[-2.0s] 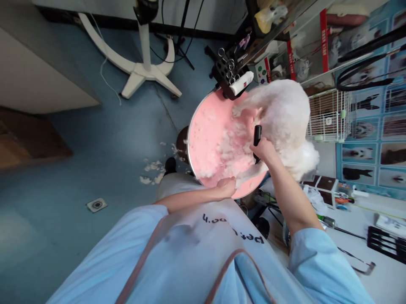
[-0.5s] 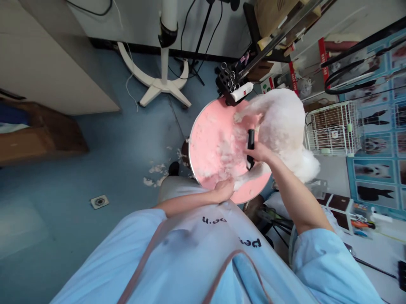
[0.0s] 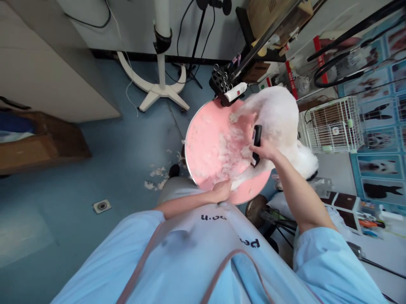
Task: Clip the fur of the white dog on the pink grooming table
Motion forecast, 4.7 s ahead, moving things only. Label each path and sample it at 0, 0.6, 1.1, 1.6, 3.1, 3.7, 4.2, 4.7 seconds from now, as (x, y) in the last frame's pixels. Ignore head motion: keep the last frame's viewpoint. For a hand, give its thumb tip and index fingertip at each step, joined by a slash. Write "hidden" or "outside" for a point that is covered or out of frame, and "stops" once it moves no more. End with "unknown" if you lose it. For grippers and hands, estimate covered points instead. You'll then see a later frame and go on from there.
black electric hair clipper: (256, 144) (275, 150) (269, 154) (286, 177) (256, 179) (264, 178) (257, 167) (256, 161)
fluffy white dog: (279, 127) (274, 130) (271, 132) (265, 139) (266, 141) (267, 140) (273, 146) (278, 146)
left hand: (235, 190)/(232, 185) (231, 186)/(232, 186) (227, 186)/(229, 185) (222, 185)/(222, 186) (222, 187)/(226, 179) (224, 192)/(227, 180) (232, 201)/(229, 192) (241, 205)/(228, 194)
right hand: (251, 147)/(254, 145) (267, 155)/(271, 152) (259, 157)/(260, 154) (279, 172)/(279, 171) (255, 176)/(252, 178) (260, 178)/(255, 177) (263, 164)/(257, 163) (259, 158)/(253, 161)

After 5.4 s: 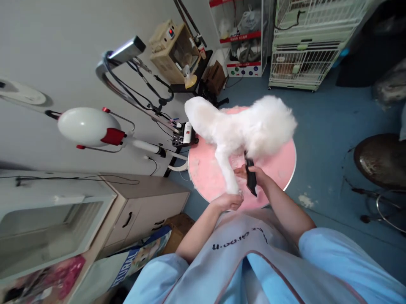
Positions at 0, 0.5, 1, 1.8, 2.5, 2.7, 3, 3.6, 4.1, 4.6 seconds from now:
black electric hair clipper: (251, 175) (257, 186) (239, 191) (242, 148) (229, 150) (223, 154) (226, 153) (227, 154) (233, 148) (219, 153)
fluffy white dog: (233, 131) (230, 130) (225, 129) (231, 126) (231, 121) (231, 119) (230, 116) (235, 115) stops
pile of white fur clippings: (240, 182) (186, 193) (146, 202) (202, 196) stops
right hand: (244, 169)/(245, 173) (253, 187)/(255, 184) (232, 192)/(237, 190) (233, 149)/(238, 146) (218, 151)/(225, 142) (217, 157)/(219, 148) (218, 157)/(222, 148) (222, 155)/(223, 147) (224, 152)/(231, 143) (217, 156)/(216, 149)

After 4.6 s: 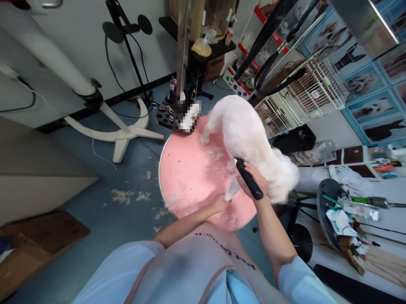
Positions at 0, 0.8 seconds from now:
black electric hair clipper: (249, 178) (262, 177)
right hand: (241, 180)/(247, 173) (244, 173)/(256, 167)

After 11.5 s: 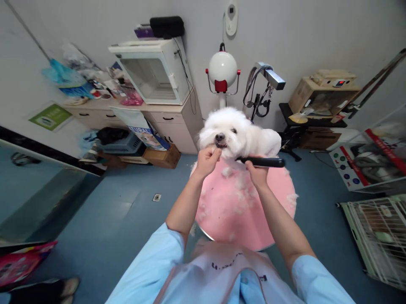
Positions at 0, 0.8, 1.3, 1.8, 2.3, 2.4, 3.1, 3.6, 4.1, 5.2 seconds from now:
black electric hair clipper: (261, 162) (258, 183) (260, 188) (237, 184) (238, 180) (236, 170) (230, 195) (232, 198) (232, 194) (224, 195)
fluffy white dog: (240, 138) (218, 143) (233, 155) (229, 149) (234, 148) (235, 147) (226, 151) (224, 154) (226, 160) (254, 155)
left hand: (222, 148)/(217, 161) (232, 156)/(220, 166) (245, 158)/(237, 168) (251, 157)/(238, 167) (264, 165)/(254, 172) (266, 168)/(255, 174) (251, 165)/(241, 175) (243, 159)/(235, 172) (234, 158)/(228, 170) (220, 164)/(215, 171)
right hand: (243, 158)/(248, 157) (237, 176)/(248, 172) (239, 185)/(253, 179) (228, 181)/(238, 173) (222, 172)/(232, 166) (222, 170)/(232, 164) (222, 189)/(226, 181) (223, 194)/(226, 189) (231, 195)/(228, 188) (229, 193)/(224, 186)

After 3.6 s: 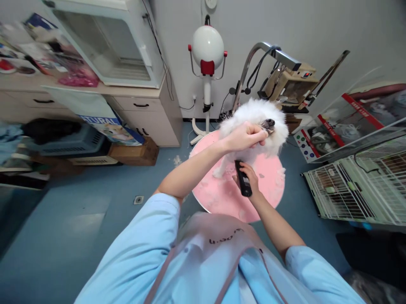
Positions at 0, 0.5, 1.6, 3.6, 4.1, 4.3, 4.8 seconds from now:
black electric hair clipper: (243, 178) (236, 177) (228, 179) (256, 157) (255, 165) (258, 163) (254, 161)
fluffy white dog: (249, 133) (254, 137) (270, 133) (233, 138) (227, 144) stops
left hand: (268, 135)/(262, 147) (265, 133)/(253, 147) (251, 141)/(240, 150) (244, 186)/(238, 189) (238, 197)/(236, 198) (237, 199)/(233, 200) (234, 202)/(234, 201)
right hand: (233, 177)/(236, 171) (235, 178)/(232, 173) (233, 177)/(227, 171) (254, 153)/(253, 159) (250, 162)/(251, 168) (251, 162)/(252, 168) (248, 164)/(249, 169)

